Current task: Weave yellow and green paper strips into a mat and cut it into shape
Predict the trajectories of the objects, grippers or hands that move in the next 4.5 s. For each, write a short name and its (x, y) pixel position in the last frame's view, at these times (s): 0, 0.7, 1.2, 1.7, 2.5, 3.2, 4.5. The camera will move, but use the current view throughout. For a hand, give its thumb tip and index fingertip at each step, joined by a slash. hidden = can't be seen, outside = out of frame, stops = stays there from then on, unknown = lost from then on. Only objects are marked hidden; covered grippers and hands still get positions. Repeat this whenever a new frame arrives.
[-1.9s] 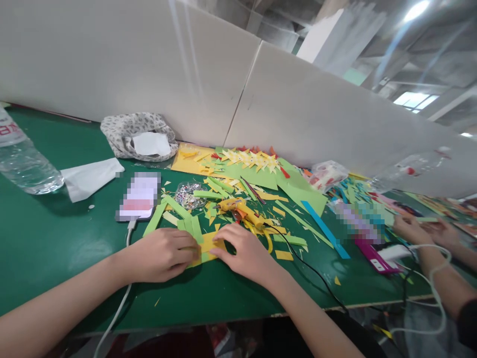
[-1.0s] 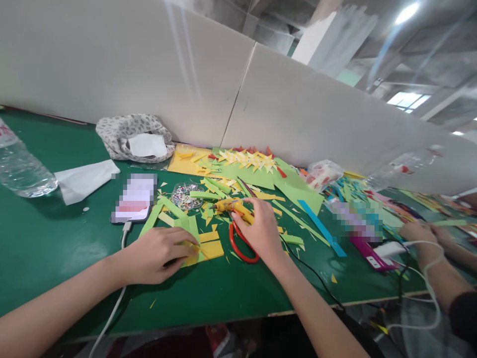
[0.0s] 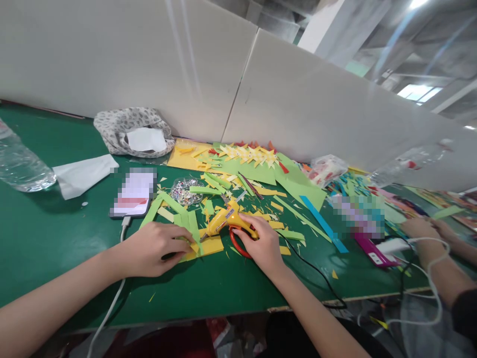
yellow hot glue gun: (230, 218) (229, 217) (229, 217) (240, 207) stops
left hand: (184, 251)/(192, 256) (184, 251)/(191, 256) (184, 251)/(191, 256) (184, 250)/(200, 249) (183, 253)/(200, 254) (172, 210)/(175, 205) (184, 230)/(186, 225)
right hand: (237, 228)/(238, 217) (239, 226)/(239, 215) (238, 227)/(237, 215) (242, 218)/(250, 204) (214, 259)/(204, 257) (216, 252)/(203, 241) (201, 257)/(196, 255)

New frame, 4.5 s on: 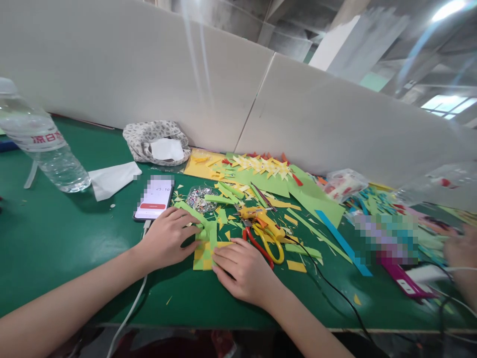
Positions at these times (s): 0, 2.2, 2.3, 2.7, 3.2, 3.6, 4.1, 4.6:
yellow and green woven paper mat: (207, 254) (214, 259) stops
yellow hot glue gun: (257, 216) (257, 216) (247, 208) (257, 215) (238, 216) (230, 221) stops
right hand: (216, 266)/(210, 263) (220, 228)/(214, 208) (239, 221)/(237, 204) (256, 224)/(265, 210) (243, 227)/(249, 210) (238, 230)/(240, 216) stops

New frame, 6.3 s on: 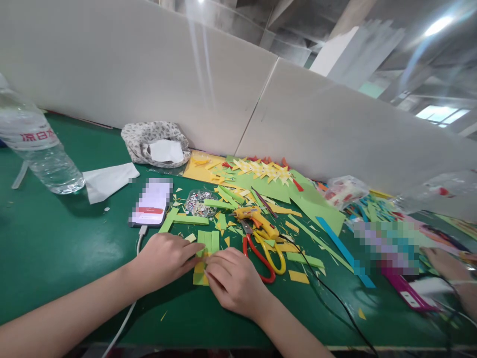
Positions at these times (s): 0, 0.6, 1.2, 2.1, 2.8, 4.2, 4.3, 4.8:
yellow and green woven paper mat: (206, 262) (207, 262) (211, 253) (261, 216) (209, 252) (202, 271) (202, 271) (202, 279)
left hand: (198, 256)/(200, 249) (197, 255)/(200, 253) (192, 237)/(193, 236) (196, 237)/(198, 239) (207, 243)/(199, 240) (207, 256)/(203, 242) (207, 257)/(202, 246) (209, 259)/(208, 253)
right hand: (209, 273)/(205, 274) (204, 285)/(201, 270) (215, 277)/(201, 262) (266, 220)/(267, 215) (220, 247)/(223, 242) (242, 228)/(243, 227) (257, 221)/(257, 222) (211, 257)/(216, 229)

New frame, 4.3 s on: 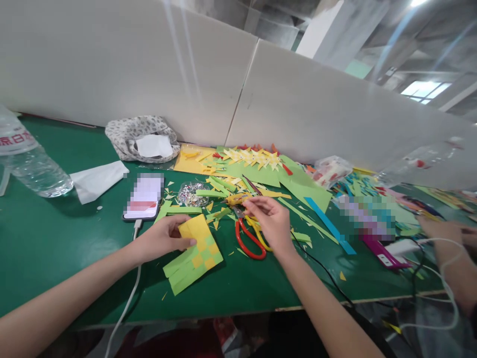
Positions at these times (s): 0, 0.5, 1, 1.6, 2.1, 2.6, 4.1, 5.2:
yellow and green woven paper mat: (196, 254) (197, 260) (196, 258) (196, 262) (196, 256) (196, 250) (208, 241) (205, 252)
left hand: (200, 241)/(196, 232) (201, 242)/(201, 237) (201, 242)/(199, 235) (202, 246)/(201, 235) (198, 238)/(198, 219) (196, 235)/(197, 219) (197, 236)/(198, 216) (188, 242)/(207, 232)
right hand: (244, 204)/(246, 205) (203, 241)/(207, 216) (222, 240)/(219, 211) (209, 233)/(210, 213) (208, 232)/(212, 227) (209, 233)/(214, 225) (209, 238)/(217, 216) (233, 227)/(228, 216)

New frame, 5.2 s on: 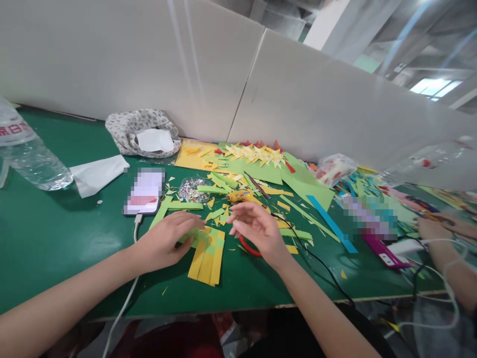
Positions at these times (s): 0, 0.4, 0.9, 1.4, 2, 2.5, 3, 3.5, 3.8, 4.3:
yellow and green woven paper mat: (206, 249) (206, 249) (215, 218) (205, 241) (238, 207) (196, 258) (213, 223) (202, 247) (202, 248) (201, 243)
left hand: (189, 237)/(208, 229) (194, 236)/(199, 233) (184, 204)/(184, 198) (198, 224)/(198, 212) (196, 219)/(199, 211) (201, 251)/(212, 228) (202, 236)/(203, 213) (196, 233)/(199, 206) (190, 232)/(197, 230) (193, 239)/(196, 234)
right hand: (235, 224)/(231, 212) (214, 244)/(223, 235) (226, 217)/(234, 205) (206, 234)/(208, 219) (247, 202)/(252, 193) (202, 248)/(208, 236) (224, 219)/(229, 204) (215, 241)/(217, 223) (214, 241)/(212, 227) (215, 237)/(209, 232)

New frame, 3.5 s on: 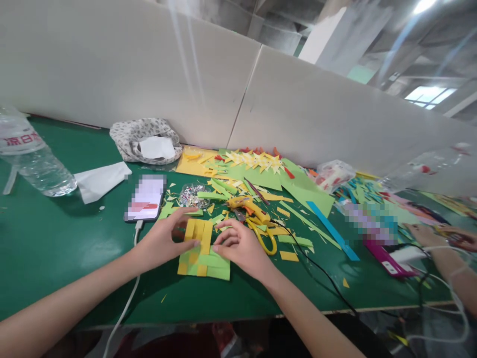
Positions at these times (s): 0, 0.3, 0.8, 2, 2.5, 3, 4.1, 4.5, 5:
left hand: (196, 239)/(199, 213) (190, 239)/(197, 236) (193, 245)/(196, 240) (193, 244)/(200, 227) (187, 229)/(189, 223) (185, 232)/(191, 227) (173, 267)/(190, 262) (182, 253)/(182, 252) (187, 254)/(188, 254)
right hand: (214, 247)/(216, 229) (213, 247)/(212, 234) (215, 243)/(209, 238) (209, 249)/(199, 243) (206, 250)/(199, 248) (198, 260)/(194, 254) (205, 251)/(197, 248) (202, 254)/(197, 252) (214, 240)/(211, 236)

